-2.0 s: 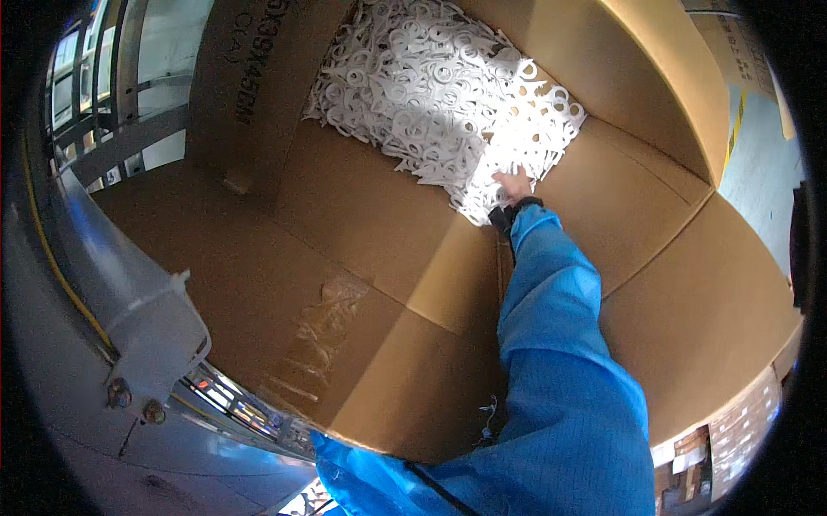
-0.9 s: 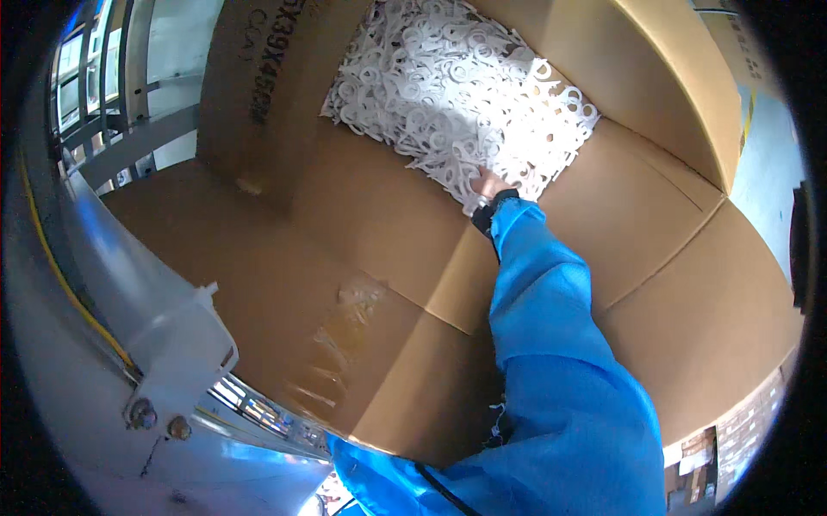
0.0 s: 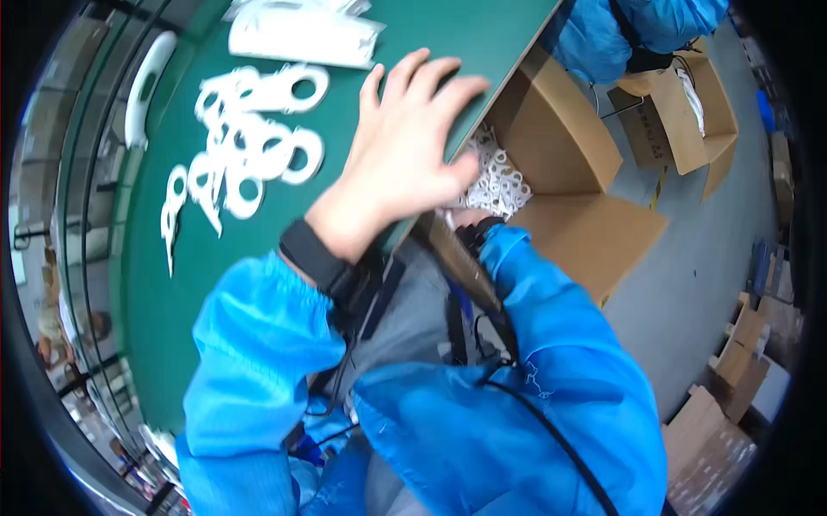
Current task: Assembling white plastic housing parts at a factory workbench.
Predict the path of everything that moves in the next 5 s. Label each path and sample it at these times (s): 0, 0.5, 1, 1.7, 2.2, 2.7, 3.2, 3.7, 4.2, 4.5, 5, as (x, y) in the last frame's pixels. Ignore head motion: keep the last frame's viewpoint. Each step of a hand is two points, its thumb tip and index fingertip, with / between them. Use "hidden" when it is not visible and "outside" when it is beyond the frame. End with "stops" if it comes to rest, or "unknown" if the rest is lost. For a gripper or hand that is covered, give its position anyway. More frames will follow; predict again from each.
handful of white plastic ring brackets: (452, 206) (516, 212) (614, 86) (196, 162) (196, 162) (196, 162) (196, 162) hidden hidden hidden hidden
large open cardboard box: (543, 187) (543, 187) (543, 187) (543, 187) (552, 207) (555, 215) (403, 283) stops
white plastic ring bracket: hidden hidden hidden hidden hidden hidden hidden (230, 135) (164, 305) (159, 303) (166, 305)
left hand: (463, 157)/(478, 83) (174, 343)/(136, 281) (175, 322)/(151, 283) (197, 325)/(174, 290) (201, 313)/(179, 287) (202, 310)/(181, 285) (199, 307)/(178, 283) (192, 303)/(172, 281) (192, 324)/(172, 293) (173, 309)/(161, 288) (177, 318)/(170, 300)
right hand: (450, 208)/(448, 210) (513, 217)/(502, 204) (657, 101)/(597, 47) (222, 120)/(169, 87) (472, 247)/(485, 202) (554, 269)/(552, 238) (295, 137)/(271, 126) (242, 133)/(221, 118) (172, 335)/(171, 305) (168, 335)/(158, 300) (170, 263)/(148, 253)

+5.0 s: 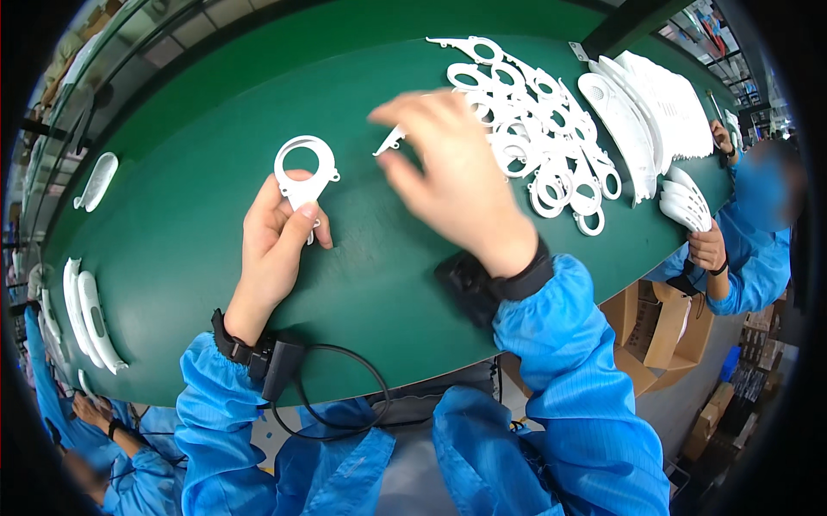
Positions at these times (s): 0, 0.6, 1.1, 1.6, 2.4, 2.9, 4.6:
white plastic ring bracket: (305, 178) (291, 176) (292, 165) (288, 161) (286, 154) (298, 156) hidden
white plastic ring bracket: (393, 138) (384, 112) (314, 176) (286, 184) (272, 177) (280, 177) hidden
left hand: (308, 204)/(315, 177) (304, 197)/(309, 169) (305, 202)/(316, 164) (288, 192)/(316, 192) (273, 186)/(293, 181) (281, 187)/(301, 178) unknown
right hand: (391, 156)/(385, 120) (416, 134)/(397, 122) (338, 216)/(331, 210) (343, 211)/(337, 199) (628, 174)/(627, 168) (595, 189)/(597, 186) (540, 220)/(547, 206)

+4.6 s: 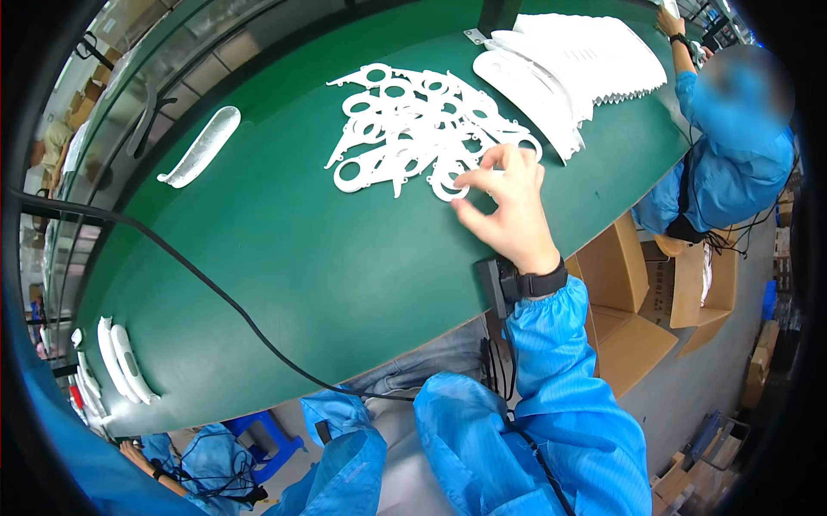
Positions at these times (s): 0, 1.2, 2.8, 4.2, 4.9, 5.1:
white plastic ring bracket: (514, 144) outside hidden hidden (336, 269) (336, 269)
white curved housing with speaker grille: hidden hidden hidden (251, 25) (271, 11) (277, 9)
right hand: (464, 204)/(464, 189) outside (433, 118)/(436, 114) (350, 288)/(315, 266) (345, 288)/(304, 247) (344, 291)/(303, 248)

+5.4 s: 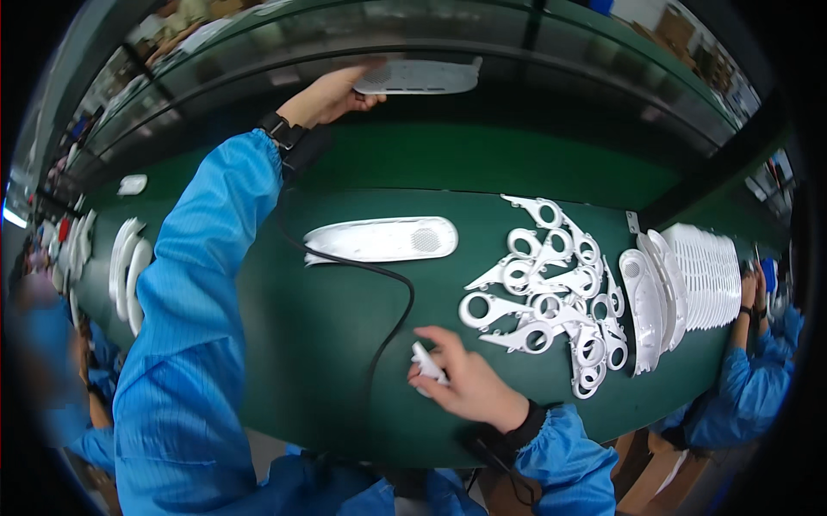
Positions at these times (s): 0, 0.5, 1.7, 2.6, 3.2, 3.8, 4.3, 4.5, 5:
white plastic ring bracket: (428, 368) (448, 345) (434, 334) (380, 369) (380, 357) (372, 352) hidden hidden hidden
white curved housing with speaker grille: (416, 76) (222, 175) (329, 360) (327, 363) (330, 360) (319, 356) (322, 354) (320, 358) (329, 350)
left hand: (382, 57)/(387, 76) (195, 127)/(222, 127) (359, 339)/(366, 316) (355, 352)/(359, 347) (352, 348)/(358, 342) (351, 364)/(355, 335) (335, 363)/(350, 342) (335, 365)/(348, 344) (333, 355)/(347, 337)
right hand: (416, 381)/(418, 331) (436, 352)/(433, 341) (424, 337)/(432, 330) (389, 393)/(385, 381) (398, 382)/(393, 368) (384, 370)/(385, 356) (381, 399)/(373, 364) (391, 411)/(375, 364) (366, 404)/(369, 357)

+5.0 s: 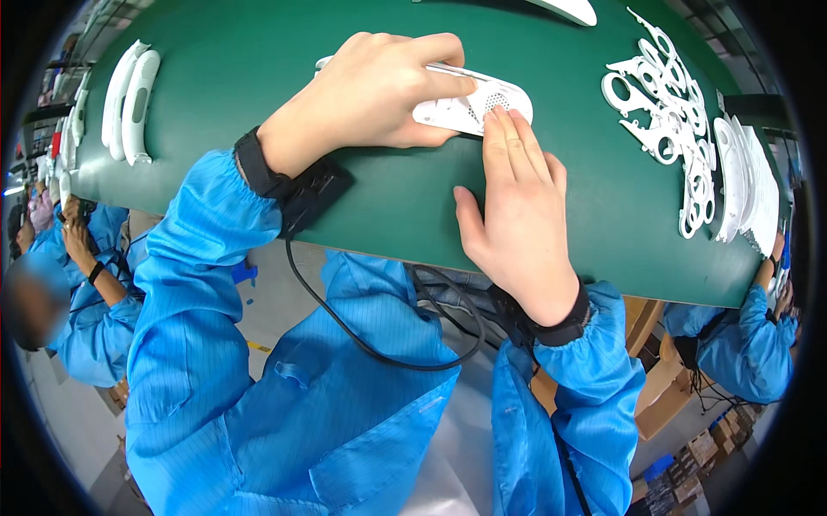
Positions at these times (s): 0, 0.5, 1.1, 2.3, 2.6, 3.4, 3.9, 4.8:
white curved housing with speaker grille: (442, 98) (442, 107) (438, 101) outside stops
white curved housing with speaker grille: (558, 8) (558, 8) (558, 8) outside (477, 29) (455, 52) (458, 47) (443, 45)
white plastic ring bracket: (624, 94) (624, 94) (624, 94) (612, 87) (607, 91) (588, 94) (585, 79) (585, 138)
left hand: (432, 118)/(463, 88) (430, 119)/(467, 93) (440, 119)/(482, 67) (533, 24)/outside (473, 60)/(487, 9) (455, 79)/(469, 22) (473, 72)/outside (533, 151)/(586, 139)
right hand: (472, 191)/(492, 117) (473, 190)/(492, 122) (468, 181)/(495, 118) (599, 111)/(610, 79) (595, 116)/(603, 77) (576, 129)/(588, 100) (594, 120)/(595, 102) (651, 99)/(643, 67)

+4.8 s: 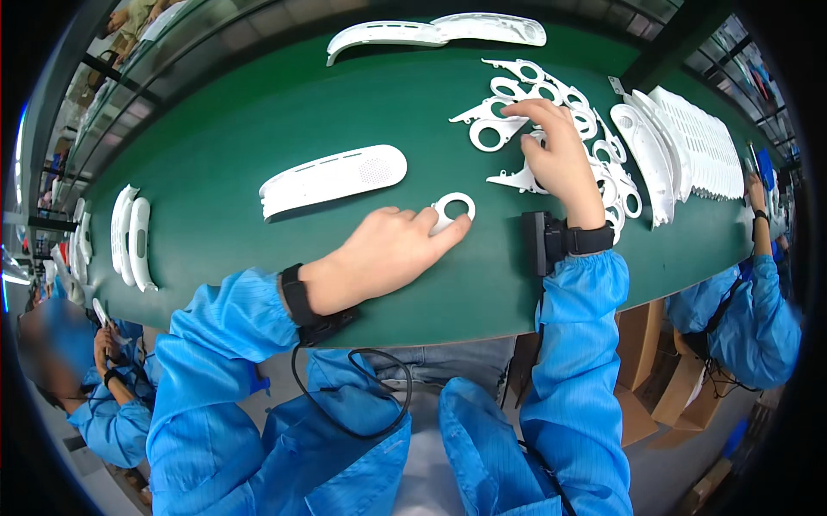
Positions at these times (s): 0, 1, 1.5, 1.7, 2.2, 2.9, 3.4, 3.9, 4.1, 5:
white curved housing with speaker grille: (385, 35) (385, 35) (385, 35) (385, 35) (385, 35) (385, 35) (543, 34) (502, 34) (507, 31) (435, 105)
white curved housing with speaker grille: (333, 179) (333, 179) (333, 179) (348, 179) (352, 186) (348, 189) (347, 195) (347, 201) (346, 199) (345, 187)
white plastic ring bracket: (495, 132) (559, 82) (404, 192) (374, 160) (376, 169) hidden hidden hidden hidden hidden
right hand: (526, 137)/(507, 110) (558, 92)/(556, 86) (415, 160)/(411, 162) (399, 183)/(397, 164) (396, 192)/(391, 172) (394, 236)/(383, 184) (549, 56)/(546, 34) (517, 43)/(511, 36) (517, 37)/(513, 31) (481, 125)/(459, 110)

